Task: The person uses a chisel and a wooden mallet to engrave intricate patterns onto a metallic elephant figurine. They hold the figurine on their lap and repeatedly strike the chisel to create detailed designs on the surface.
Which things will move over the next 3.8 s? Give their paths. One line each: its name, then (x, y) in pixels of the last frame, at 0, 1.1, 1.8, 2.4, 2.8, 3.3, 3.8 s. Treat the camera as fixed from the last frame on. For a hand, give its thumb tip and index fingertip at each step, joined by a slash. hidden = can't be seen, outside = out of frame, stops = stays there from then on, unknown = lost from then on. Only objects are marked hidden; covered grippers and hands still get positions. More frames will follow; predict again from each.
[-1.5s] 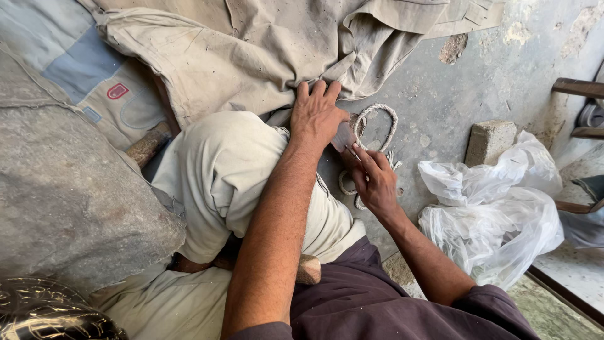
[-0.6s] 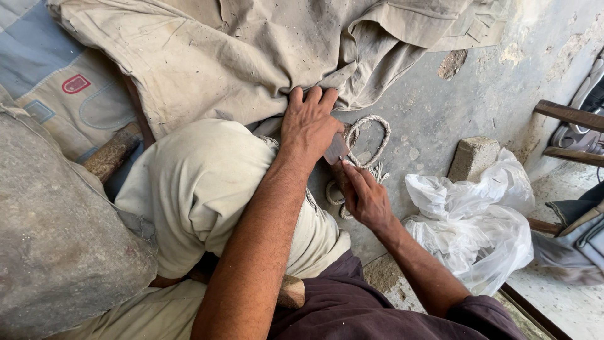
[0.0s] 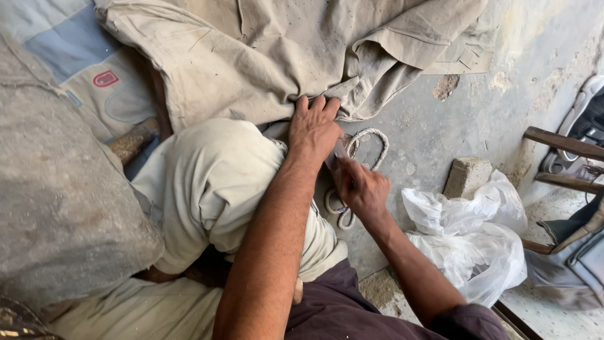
small steel chisel: (341, 162) (347, 166) (347, 162) (348, 160) (350, 159) (350, 167) (356, 170)
left hand: (335, 136)/(329, 133) (333, 129)/(333, 127) (333, 127)/(330, 124) stops

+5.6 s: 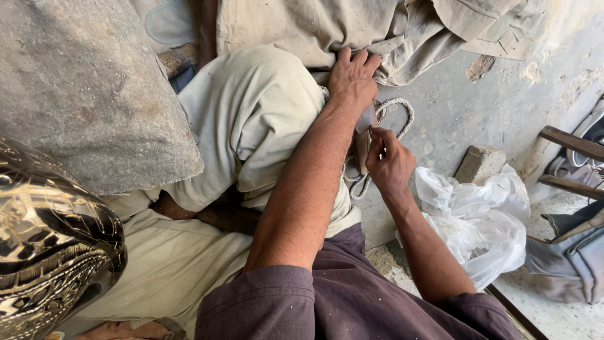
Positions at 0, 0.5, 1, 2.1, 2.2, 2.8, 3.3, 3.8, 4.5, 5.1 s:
small steel chisel: (378, 142) (379, 135) (378, 124) (389, 120) (390, 120) (386, 133) (382, 143) (379, 131) (380, 128) (385, 130)
left hand: (355, 95)/(355, 95) (360, 94)/(357, 94) (361, 96)/(359, 95) (372, 91)/(373, 94) (358, 102)/(362, 100) (360, 106)/(366, 106) (360, 98)/(365, 101) (364, 91)/(366, 94) (363, 94)/(364, 98) (368, 87)/(369, 85)
right hand: (378, 133)/(375, 126) (376, 126)/(374, 121) (377, 125)/(375, 118) (377, 124)/(384, 103) (377, 122)/(383, 102) (378, 132)/(383, 121) (383, 144)/(379, 130) (375, 129)/(374, 124) stops

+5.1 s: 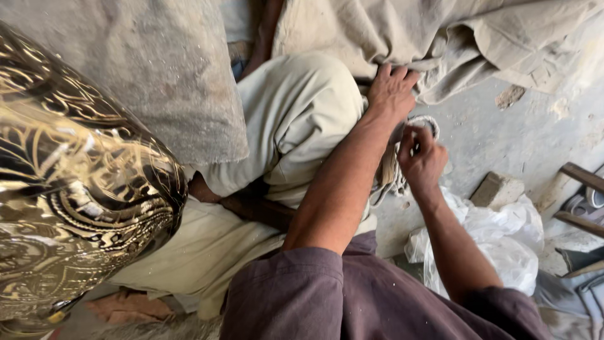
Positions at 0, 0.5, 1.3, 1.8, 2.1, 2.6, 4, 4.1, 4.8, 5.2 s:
small steel chisel: (414, 142) (415, 148) (408, 156) (408, 184) (384, 257) outside outside outside (152, 339) outside
flat wooden mallet: (272, 214) (272, 214) (272, 214) (272, 214) (272, 214) (266, 232) (381, 214) (347, 170) (296, 216) (398, 191)
left hand: (401, 99)/(401, 98) (402, 100)/(403, 101) (398, 104)/(400, 104) (421, 121)/(424, 112) (346, 275)/(353, 249) outside outside outside outside/(136, 330) outside
right hand: (410, 136)/(408, 135) (410, 134)/(411, 134) (404, 137)/(404, 138) (401, 186)/(409, 170) (386, 254)/(401, 241) (250, 254)/(248, 235) (315, 312)/(335, 252) (317, 259)/(356, 239) (318, 263)/(328, 258) (320, 289)/(340, 240)

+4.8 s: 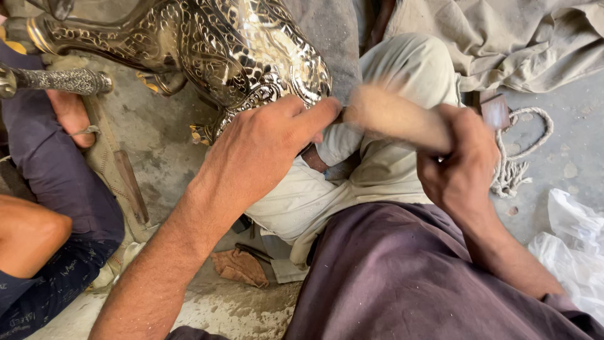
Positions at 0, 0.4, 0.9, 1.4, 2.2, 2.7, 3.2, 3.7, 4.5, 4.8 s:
small steel chisel: (335, 114) (335, 119) (336, 114) (327, 118) (320, 119) (316, 115) (313, 113) (306, 112) (295, 116) (292, 115)
flat wooden mallet: (408, 123) (502, 84) (454, 98) (516, 79) (419, 101) (470, 71) (510, 70) (413, 77) (461, 60) (411, 72)
left hand: (301, 127)/(329, 104) (303, 130)/(328, 105) (303, 130)/(326, 108) (308, 132)/(321, 105) (302, 131)/(316, 103) (295, 127)/(311, 104) (292, 129)/(306, 103) (290, 128)/(299, 99) (293, 127)/(291, 106) (288, 128)/(286, 103)
right hand: (428, 141)/(439, 119) (430, 148)/(449, 110) (444, 127)/(459, 105) (446, 114)/(456, 92) (480, 100)/(476, 73) (440, 115)/(463, 83) (441, 107)/(449, 77) (454, 98)/(458, 56) (448, 90)/(467, 61) (457, 76)/(458, 47)

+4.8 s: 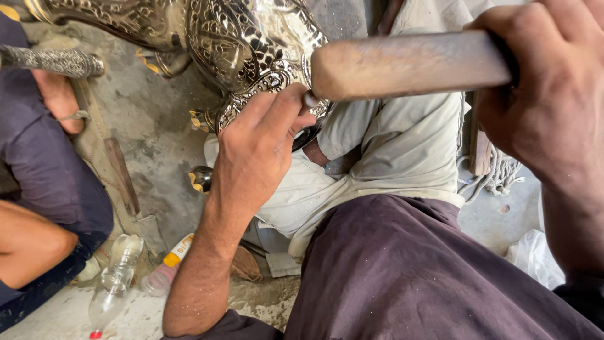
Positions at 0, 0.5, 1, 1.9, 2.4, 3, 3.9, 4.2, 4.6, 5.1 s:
small steel chisel: (308, 102) (300, 111) (294, 103) hidden hidden (279, 116) (239, 104) (325, 92) (331, 92) (332, 93)
flat wooden mallet: (425, 64) (411, 75) (534, 48) (401, 72) (374, 74) (435, 54) (461, 69) (480, 76) (473, 62) (517, 43)
left hand: (301, 116)/(303, 88) (307, 119)/(301, 92) (306, 115)/(292, 90) (302, 119)/(287, 101) (303, 118)/(282, 110) (294, 122)/(279, 107) (270, 108)/(251, 96) (306, 110)/(323, 79) (303, 107)/(327, 82) (295, 103)/(328, 81)
right hand: (479, 67)/(485, 37) (485, 78)/(478, 42) (447, 71)/(464, 42) (473, 77)/(464, 47) (472, 72)/(448, 26) (449, 81)/(458, 30) (458, 104)/(483, 75) (454, 129)/(477, 106) (448, 105)/(478, 87) (429, 109)/(448, 88)

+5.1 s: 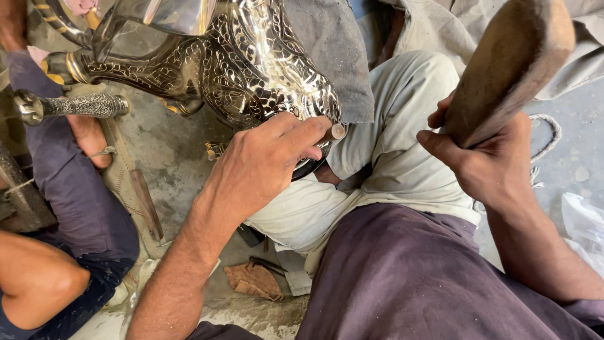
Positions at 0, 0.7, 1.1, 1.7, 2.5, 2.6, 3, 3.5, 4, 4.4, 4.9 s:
small steel chisel: (331, 133) (341, 134) (332, 139) (331, 134) (323, 131) (322, 134) (313, 126) (313, 132) (303, 127) (298, 135) (296, 124)
flat wooden mallet: (500, 77) (508, 85) (449, 118) (503, 76) (496, 69) (409, 100) (500, 58) (467, 65) (426, 69) (386, 100) (485, 83)
left hand: (298, 144)/(326, 124) (302, 145)/(330, 131) (298, 146)/(327, 129) (300, 147)/(323, 129) (302, 145)/(316, 127) (301, 145)/(316, 127) (302, 145)/(309, 117) (298, 148)/(308, 122) (299, 144)/(301, 119) (297, 144)/(298, 121) (297, 139)/(291, 119)
right hand: (425, 139)/(440, 119) (422, 133)/(438, 112) (416, 132)/(437, 106) (427, 124)/(442, 92) (426, 111)/(432, 83) (432, 111)/(433, 75) (417, 102)/(427, 77) (425, 104)/(434, 64) (435, 100)/(421, 62) (433, 100)/(424, 73) (433, 88)/(443, 71)

